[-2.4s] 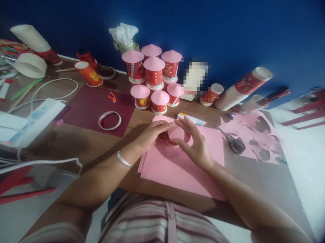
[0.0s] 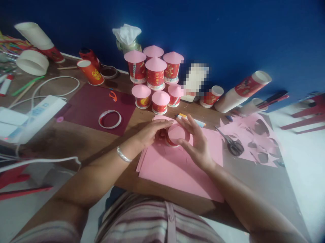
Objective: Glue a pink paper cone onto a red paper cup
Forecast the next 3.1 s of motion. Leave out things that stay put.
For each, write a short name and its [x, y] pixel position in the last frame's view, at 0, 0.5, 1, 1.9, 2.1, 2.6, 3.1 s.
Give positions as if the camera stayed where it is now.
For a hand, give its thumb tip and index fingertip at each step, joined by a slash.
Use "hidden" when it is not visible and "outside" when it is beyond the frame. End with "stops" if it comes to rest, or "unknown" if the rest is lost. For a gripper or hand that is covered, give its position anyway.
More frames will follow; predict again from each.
left hand: [177, 121]/[168, 128] [178, 135]/[165, 132] [178, 139]/[182, 125] [176, 133]/[176, 122] [176, 135]/[177, 120] [172, 130]/[175, 119] [179, 149]/[181, 129]
right hand: [176, 140]/[188, 113] [174, 141]/[188, 115] [180, 140]/[192, 114] [186, 136]/[190, 115] [185, 142]/[193, 116] [186, 138]/[194, 115] [181, 139]/[183, 124]

